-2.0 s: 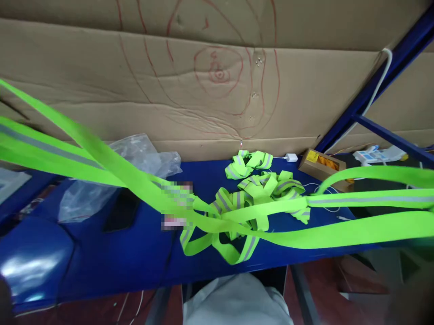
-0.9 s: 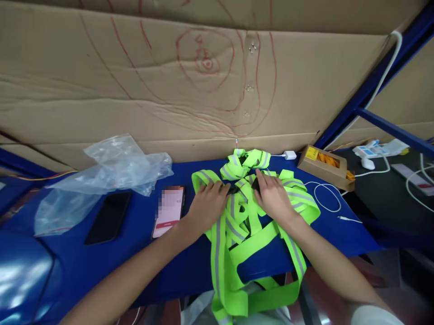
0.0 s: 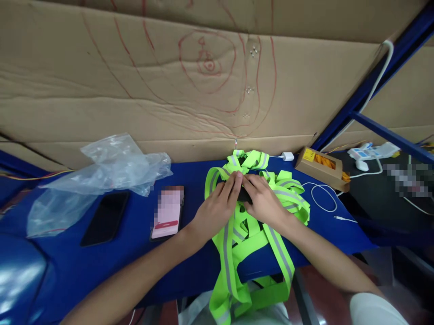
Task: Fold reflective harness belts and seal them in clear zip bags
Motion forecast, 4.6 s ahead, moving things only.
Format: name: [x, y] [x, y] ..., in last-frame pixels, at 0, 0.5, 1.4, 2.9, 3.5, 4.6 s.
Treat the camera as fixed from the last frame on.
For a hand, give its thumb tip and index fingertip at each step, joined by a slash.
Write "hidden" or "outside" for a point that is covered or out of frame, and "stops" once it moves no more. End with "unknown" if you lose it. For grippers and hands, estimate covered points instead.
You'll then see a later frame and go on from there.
neon green reflective harness belt: [244, 233] [230, 228] [205, 208] [222, 202] [222, 194] [223, 204]
left hand: [227, 196]/[245, 174] [239, 207]/[230, 134] [205, 168]/[208, 126] [251, 193]/[251, 182] [252, 197]/[255, 185] [242, 187]/[238, 162]
right hand: [247, 196]/[234, 175] [231, 181]/[219, 119] [228, 175]/[216, 168] [229, 160]/[221, 144] [240, 150]/[236, 130] [229, 188]/[218, 146]

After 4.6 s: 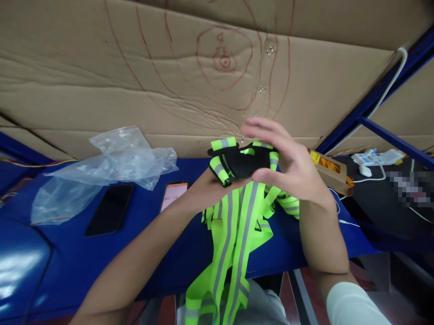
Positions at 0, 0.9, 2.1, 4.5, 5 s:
neon green reflective harness belt: [237, 199] [227, 207] [233, 196] [231, 180] [238, 169]
left hand: [255, 183]/[250, 158] [225, 164]/[240, 166] [233, 148]/[250, 159] [226, 154]/[248, 156] [238, 188]/[239, 164]
right hand: [245, 183]/[237, 140] [254, 169]/[219, 162] [247, 168]/[225, 147] [253, 166]/[233, 149] [245, 189]/[230, 141]

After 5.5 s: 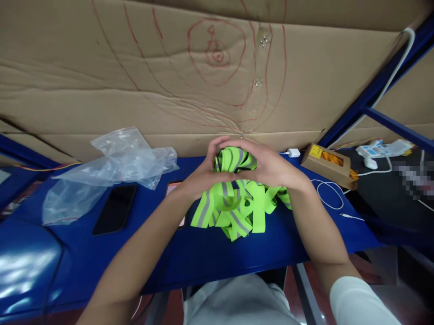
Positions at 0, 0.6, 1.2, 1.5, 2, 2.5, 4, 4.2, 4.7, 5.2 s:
neon green reflective harness belt: [232, 166] [236, 164] [220, 163] [221, 159] [227, 155] [215, 150] [271, 176] [274, 179] [259, 209] [264, 196]
clear zip bag: [122, 146] [122, 146] [122, 146] [122, 146] [122, 146] [122, 146] [130, 145] [152, 146] [229, 198] [222, 197]
left hand: [237, 179]/[233, 142] [242, 191]/[244, 170] [211, 140]/[229, 145] [225, 152]/[226, 142] [234, 170]/[232, 150] [213, 139]/[222, 143] [152, 151]/[109, 130] [162, 155]/[138, 124] [241, 219]/[241, 194] [201, 200]/[194, 187]
right hand: [233, 177]/[216, 149] [234, 178]/[226, 148] [235, 155]/[209, 140] [229, 160]/[215, 142] [228, 163]/[225, 142] [225, 157]/[210, 143] [270, 174]/[277, 158] [272, 179]/[279, 162] [262, 212]/[251, 188] [264, 195]/[264, 177]

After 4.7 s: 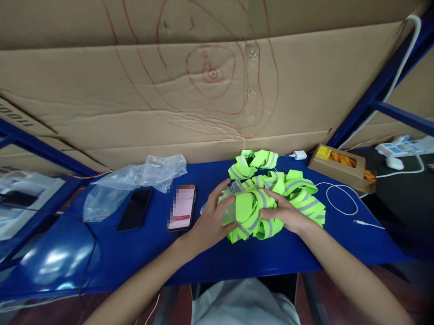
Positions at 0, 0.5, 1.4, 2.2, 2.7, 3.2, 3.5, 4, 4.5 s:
neon green reflective harness belt: [256, 212] [263, 200] [263, 212] [253, 210] [248, 203] [250, 206] [250, 201] [234, 186] [231, 196]
clear zip bag: [224, 200] [220, 201] [230, 212] [234, 209] [222, 219] [220, 216] [214, 216] [195, 203] [195, 215]
left hand: [239, 222]/[237, 198] [201, 203]/[197, 191] [236, 231]/[223, 186] [248, 232]/[243, 190] [245, 218]/[243, 188] [255, 216]/[250, 205] [257, 216]/[249, 203] [236, 199]/[238, 175] [241, 199]/[243, 172]
right hand: [256, 215]/[250, 191] [261, 198]/[265, 181] [264, 209]/[256, 191] [253, 219]/[253, 202] [249, 213]/[244, 188] [251, 201]/[251, 196] [247, 191]/[251, 190] [239, 201]/[243, 174] [241, 203]/[232, 181]

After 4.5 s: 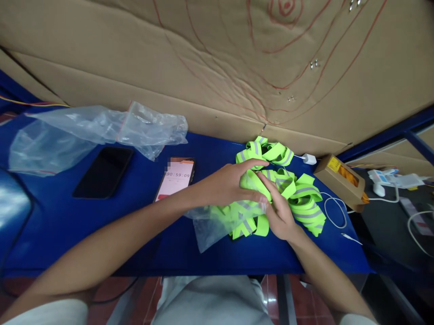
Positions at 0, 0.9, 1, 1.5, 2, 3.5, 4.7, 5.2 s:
neon green reflective harness belt: [252, 191] [244, 224] [239, 233] [224, 243] [220, 238] [225, 220] [227, 222] [228, 227]
clear zip bag: [224, 217] [242, 227] [237, 234] [222, 245] [220, 240] [224, 220] [226, 222] [226, 227]
left hand: [269, 201]/[269, 166] [253, 194]/[250, 173] [247, 199]/[248, 182] [242, 210]/[241, 208] [241, 208]/[241, 202] [230, 182]/[237, 187] [232, 182]/[233, 191] [233, 188]/[234, 198]
right hand: [261, 202]/[260, 175] [270, 201]/[265, 199] [265, 205]/[258, 205] [254, 226]/[249, 229] [250, 225]/[248, 221] [256, 213]/[265, 218] [256, 215]/[263, 219] [254, 220]/[262, 222]

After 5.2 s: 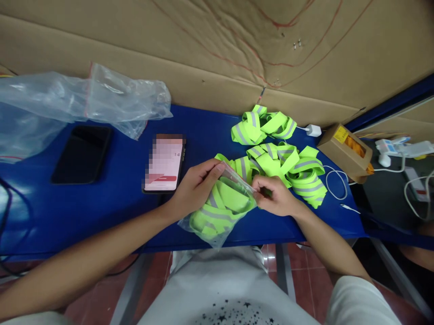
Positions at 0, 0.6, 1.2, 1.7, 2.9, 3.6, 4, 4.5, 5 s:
neon green reflective harness belt: [220, 206] [220, 214] [221, 221] [221, 223] [213, 113] [196, 109] stops
clear zip bag: [219, 206] [218, 214] [221, 222] [219, 225] [215, 112] [198, 109] stops
neon green reflective harness belt: [241, 168] [241, 168] [241, 168] [241, 168] [241, 168] [254, 184] [233, 184] [245, 171] [236, 184]
left hand: [226, 164]/[229, 175] [232, 176]/[234, 185] [235, 184]/[234, 194] [234, 185]/[232, 194] [208, 128]/[218, 97] [228, 189]/[245, 159] [232, 168]/[237, 171] [237, 184]/[232, 147] [214, 141]/[207, 126]
right hand: [252, 196]/[261, 198] [249, 201]/[256, 203] [244, 202]/[257, 208] [240, 199]/[248, 202] [268, 172]/[262, 169] [267, 171]/[260, 164] [236, 214]/[249, 182] [244, 188]/[247, 166] [248, 218]/[244, 223]

